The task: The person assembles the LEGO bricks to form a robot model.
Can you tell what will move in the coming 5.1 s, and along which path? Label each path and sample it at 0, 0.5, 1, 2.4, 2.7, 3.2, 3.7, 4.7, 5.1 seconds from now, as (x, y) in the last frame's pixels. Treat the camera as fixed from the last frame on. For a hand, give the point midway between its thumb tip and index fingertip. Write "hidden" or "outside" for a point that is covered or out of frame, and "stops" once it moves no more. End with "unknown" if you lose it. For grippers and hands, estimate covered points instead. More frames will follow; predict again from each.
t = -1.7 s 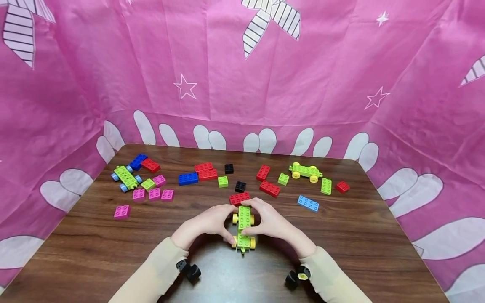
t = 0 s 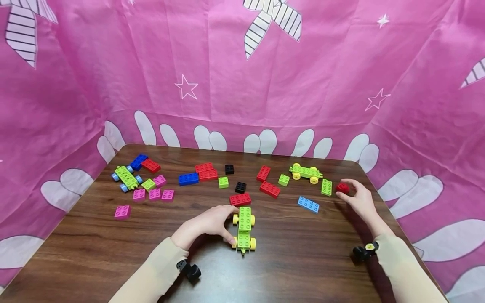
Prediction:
small red square brick: (343, 188) (342, 187) (343, 187) (328, 175) (312, 172) (282, 176) (260, 186) (248, 204) (248, 206)
right hand: (347, 188) (350, 188) (350, 189) (334, 176) (318, 173) (286, 178) (262, 188) (251, 208) (250, 210)

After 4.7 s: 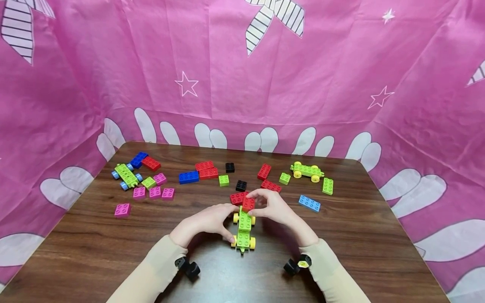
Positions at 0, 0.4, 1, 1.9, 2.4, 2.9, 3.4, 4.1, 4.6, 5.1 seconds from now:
green toy car with yellow wheels and stacked green bricks: (244, 230) (244, 230) (244, 230) (244, 230) (244, 230) (244, 230) (244, 230) (244, 231) (237, 232) (213, 220)
small red square brick: (249, 204) (248, 205) (246, 207) (247, 208) (246, 209) (247, 209) (246, 209) (246, 209) (239, 208) (216, 199)
left hand: (242, 226) (245, 223) (247, 220) (248, 221) (248, 222) (248, 221) (248, 222) (249, 220) (242, 219) (218, 208)
right hand: (251, 207) (251, 209) (249, 211) (248, 210) (248, 211) (248, 210) (249, 211) (254, 214) (247, 214) (223, 202)

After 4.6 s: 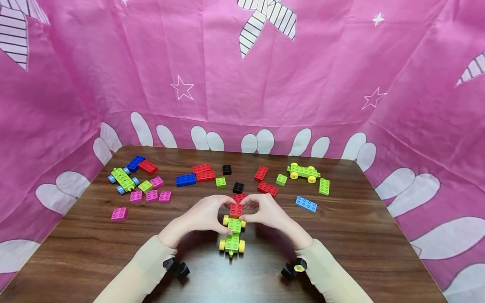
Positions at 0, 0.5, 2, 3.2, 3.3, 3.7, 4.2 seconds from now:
green toy car with yellow wheels and stacked green bricks: (233, 233) (210, 222) (188, 209) stops
small red square brick: (236, 210) (213, 200) (189, 189) stops
left hand: (239, 220) (214, 210) (190, 195) stops
right hand: (244, 215) (220, 204) (196, 191) (274, 181) (282, 179) (303, 172) (308, 170)

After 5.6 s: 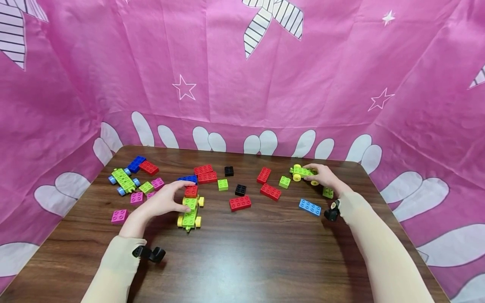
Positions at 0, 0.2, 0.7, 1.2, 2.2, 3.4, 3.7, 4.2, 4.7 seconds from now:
flat green car base with yellow wheels: (305, 173) (305, 171) (304, 166) (301, 167) (274, 189) (255, 224) (256, 228) stops
left hand: (195, 197) (195, 198) (195, 198) (198, 189) (241, 190) (251, 224) (250, 228) (250, 233) (249, 233)
right hand: (310, 173) (310, 171) (309, 166) (306, 166) (277, 192) (258, 229) (258, 232) (259, 235) (262, 231)

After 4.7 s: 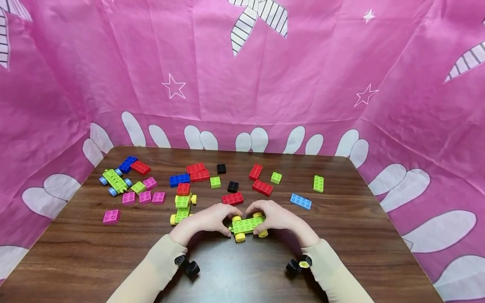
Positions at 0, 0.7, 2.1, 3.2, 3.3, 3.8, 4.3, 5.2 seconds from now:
left hand: (242, 228) (239, 227) (245, 244) (235, 223) (232, 217) (191, 180) (169, 184) (165, 198)
right hand: (254, 226) (265, 227) (263, 218) (257, 221) (256, 224) (253, 232) (253, 232) unknown

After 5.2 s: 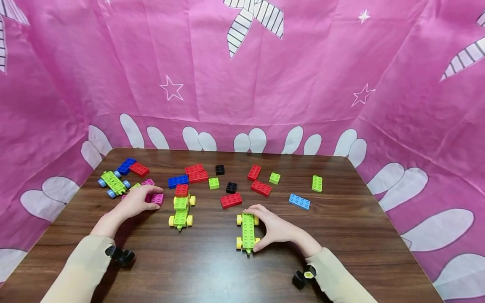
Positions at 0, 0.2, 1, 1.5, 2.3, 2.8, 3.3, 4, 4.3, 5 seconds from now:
small pink square brick: (157, 199) (157, 198) (162, 180) (203, 187) (244, 207) (248, 217) stops
left hand: (163, 200) (164, 200) (168, 179) (211, 188) (254, 211) (259, 219) stops

